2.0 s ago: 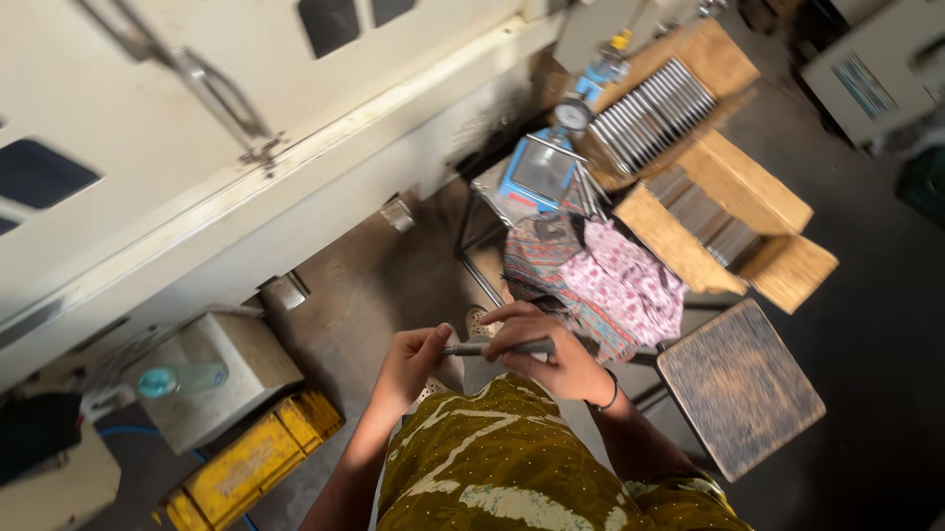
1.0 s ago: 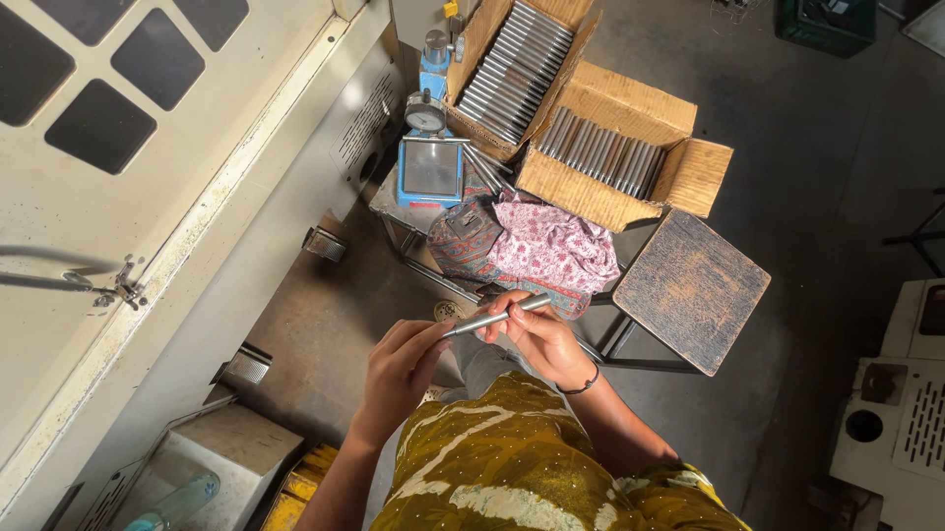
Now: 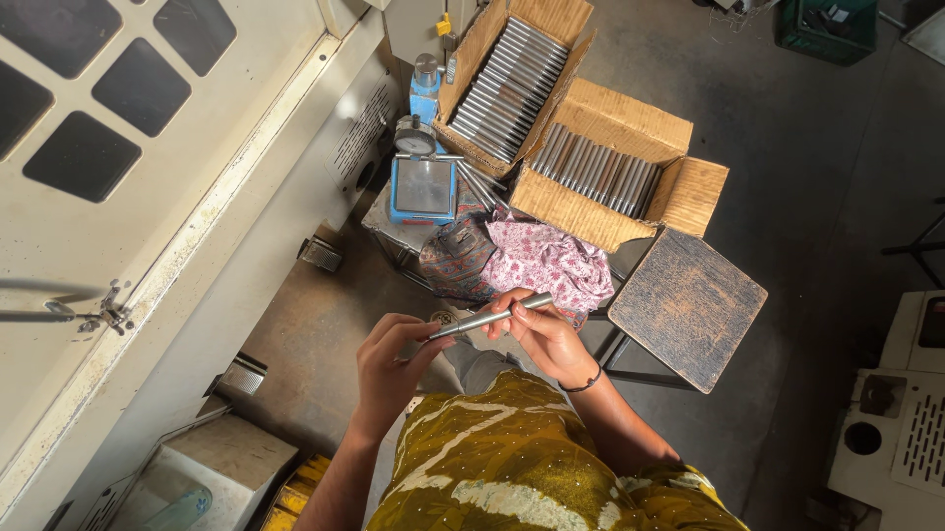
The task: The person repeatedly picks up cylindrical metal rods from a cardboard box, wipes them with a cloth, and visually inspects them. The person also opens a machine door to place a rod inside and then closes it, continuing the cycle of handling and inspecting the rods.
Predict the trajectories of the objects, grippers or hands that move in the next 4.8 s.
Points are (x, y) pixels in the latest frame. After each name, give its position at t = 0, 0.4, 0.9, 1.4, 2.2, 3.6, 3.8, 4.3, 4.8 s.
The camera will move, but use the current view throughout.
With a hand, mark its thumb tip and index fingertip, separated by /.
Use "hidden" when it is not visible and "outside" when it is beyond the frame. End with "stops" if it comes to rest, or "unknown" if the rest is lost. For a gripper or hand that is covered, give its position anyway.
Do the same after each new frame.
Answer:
steel rod: (487, 319) (500, 291) (515, 281) (496, 247) (433, 284) (307, 338) (293, 333) (272, 324) (285, 341)
left hand: (448, 341)/(435, 326) (399, 301)/(399, 293) (480, 293)/(477, 265) (482, 261)/(479, 243) (441, 308)/(428, 303) (325, 331)/(296, 325) (313, 325)/(277, 314) (303, 329)/(230, 325) (270, 358)/(281, 345)
right hand: (522, 304)/(500, 313) (530, 281)/(510, 286) (533, 280)/(513, 283) (492, 251)/(477, 252) (431, 290)/(425, 288) (324, 243)/(293, 230) (324, 262)/(296, 254) (290, 333)/(252, 319) (303, 341)/(284, 344)

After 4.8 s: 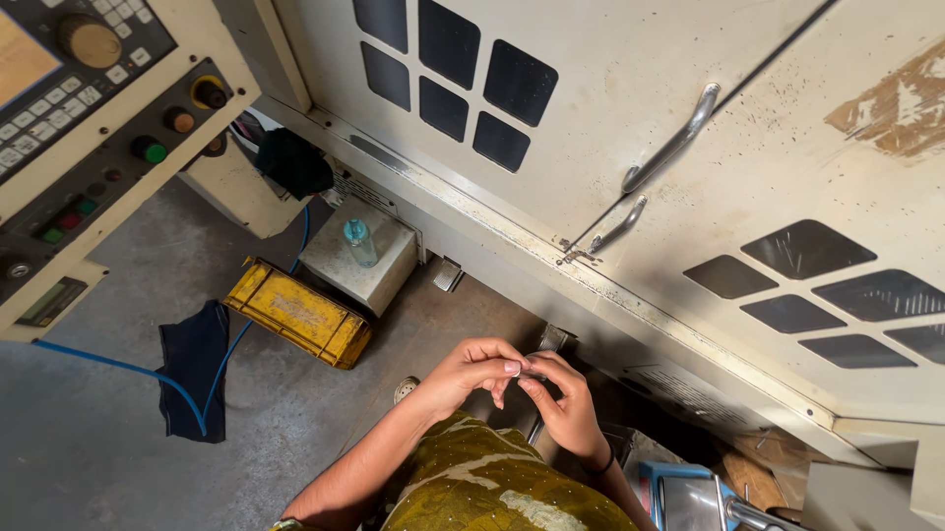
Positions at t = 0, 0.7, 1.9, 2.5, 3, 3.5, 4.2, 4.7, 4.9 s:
steel rod: (526, 370) (480, 370) (535, 388) (539, 380) (532, 362) (527, 342) (618, 341) (593, 280) (600, 285)
cream sliding machine door with long handle: (517, 96) (517, 96) (517, 96) (517, 96) (517, 96) (517, 96) outside (506, 10) (508, 13)
left hand: (514, 363)/(524, 369) (469, 371)/(473, 375) (528, 368)/(530, 381) (541, 360)/(535, 370) (530, 351)/(523, 352) (525, 321)/(518, 331) (703, 214)/(710, 147) (684, 227)/(670, 234) (679, 227)/(652, 238)
right hand: (523, 382)/(520, 366) (480, 381)/(473, 365) (535, 402)/(533, 381) (540, 395)/(534, 370) (529, 373)/(525, 353) (531, 356)/(528, 334) (620, 346)/(620, 324) (592, 282)/(581, 272) (601, 290)/(592, 277)

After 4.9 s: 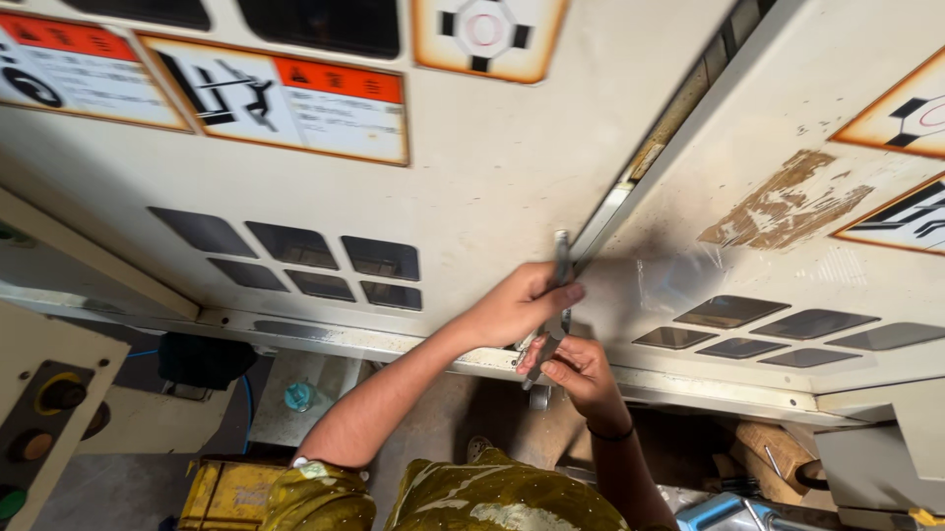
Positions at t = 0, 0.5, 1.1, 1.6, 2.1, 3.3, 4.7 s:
steel rod: (540, 360) (484, 314) (409, 212) (401, 203) (393, 195) (391, 208) hidden
steel rod: hidden hidden (346, 134) (346, 134) (381, 147) (374, 140) outside
cream sliding machine door with long handle: (332, 192) (240, 201) (128, 195) (20, 139) (20, 139) (20, 139) hidden
left hand: (584, 292)/(565, 308) (408, 253)/(378, 291) (220, 240)/(228, 253) (183, 250)/(189, 261) (175, 248)/(181, 257) (168, 254)/(178, 259) outside/(664, 511)
right hand: (543, 365)/(530, 354) (492, 313)/(492, 301) (444, 205)/(427, 208) (418, 110)/(409, 111) (430, 143)/(405, 137) (394, 155)/(396, 141) outside

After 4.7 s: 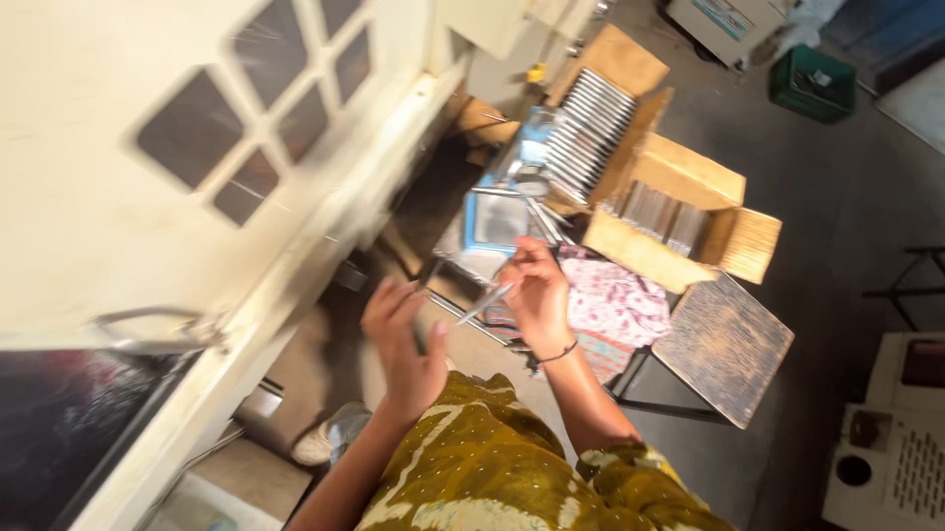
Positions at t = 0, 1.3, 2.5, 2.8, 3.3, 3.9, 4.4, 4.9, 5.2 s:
steel rod: (486, 302) (537, 267) (537, 267) (537, 267) hidden hidden hidden hidden hidden
steel rod: hidden hidden (637, 224) (624, 231) (398, 227) (386, 204) (470, 141) (425, 20) outside
cream sliding machine door with tape residue: (185, 148) (185, 148) (185, 148) (185, 148) (185, 148) (195, 14) outside outside outside
left hand: (441, 319)/(422, 294) (493, 308)/(485, 280) (473, 322)/(464, 299) (507, 296)/(499, 273) (198, 297)/(85, 373) (249, 236)/(174, 284) (347, 78)/(353, 64) (422, 48)/(415, 18) (261, 152)/(274, 136)
right hand: (525, 265)/(522, 246) (656, 234)/(664, 238) (613, 218)/(621, 231) (620, 232)/(618, 228) (412, 216)/(377, 228) (396, 194)/(366, 208) (471, 133)/(452, 131) (412, 26)/(417, 4) outside

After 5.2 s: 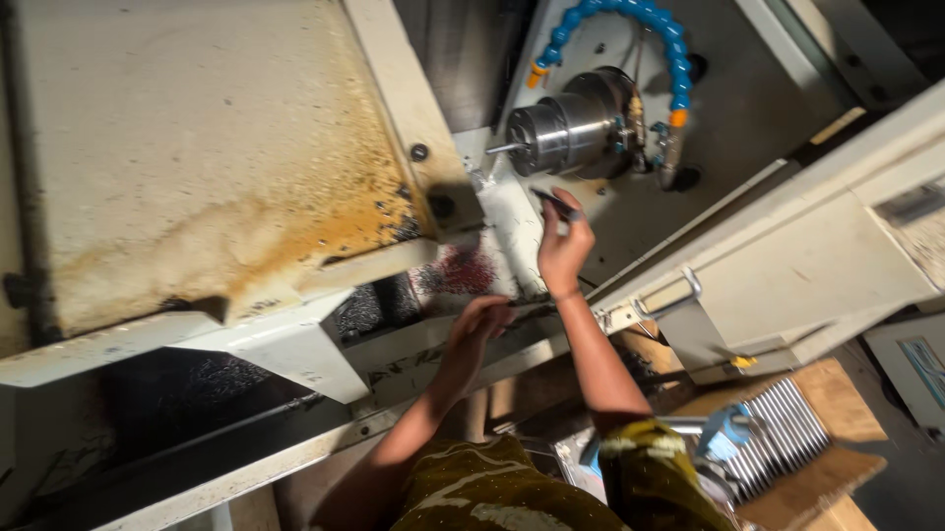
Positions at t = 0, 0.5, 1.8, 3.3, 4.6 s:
steel rod: (555, 204) hidden (557, 189) (511, 147) (509, 147)
steel rod: (502, 149) (502, 151) (499, 151) (533, 194) (533, 194)
left hand: (495, 307)/(508, 298) (406, 337)/(423, 331) (430, 335)/(449, 328) (421, 329)/(439, 333) (416, 333)/(433, 330)
right hand: (550, 204)/(557, 190) (451, 160)/(441, 146) (512, 154)/(513, 134) (481, 152)/(488, 156) (481, 154)/(488, 157)

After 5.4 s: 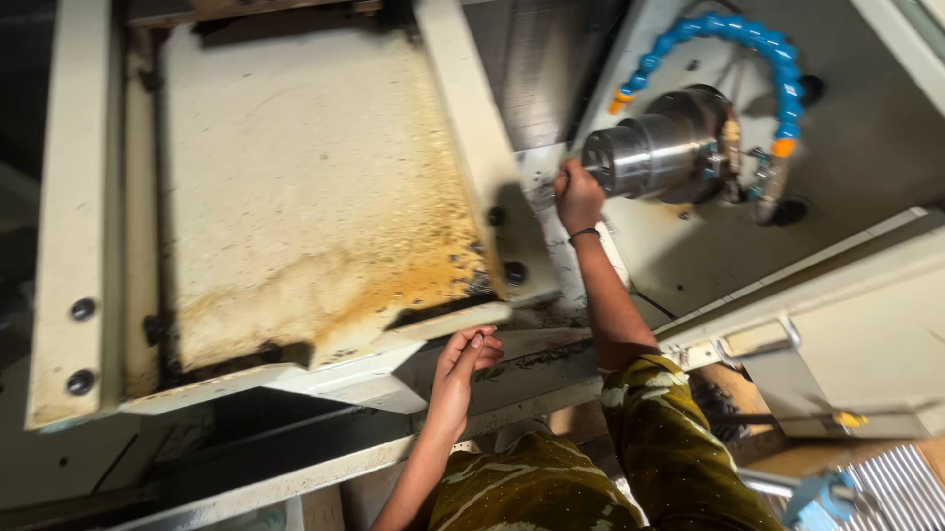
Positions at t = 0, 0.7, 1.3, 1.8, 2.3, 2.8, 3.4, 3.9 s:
cream sliding machine door with long handle: hidden hidden hidden outside outside (65, 407) (175, 311) (175, 311)
cream sliding machine door with tape residue: (827, 273) outside (767, 294) (520, 376) (517, 356) (575, 333) (487, 413) (487, 413)
left hand: (477, 337)/(492, 331) (630, 386)/(638, 381) (522, 387)/(518, 368) outside outside (285, 435)/(279, 411) (346, 496)/(316, 469) outside
right hand: (558, 167)/(560, 160) (744, 317)/(742, 323) (594, 337)/(596, 327) (512, 352)/(519, 357) (473, 387)/(477, 384) (453, 392)/(451, 386) (341, 496)/(333, 437) outside

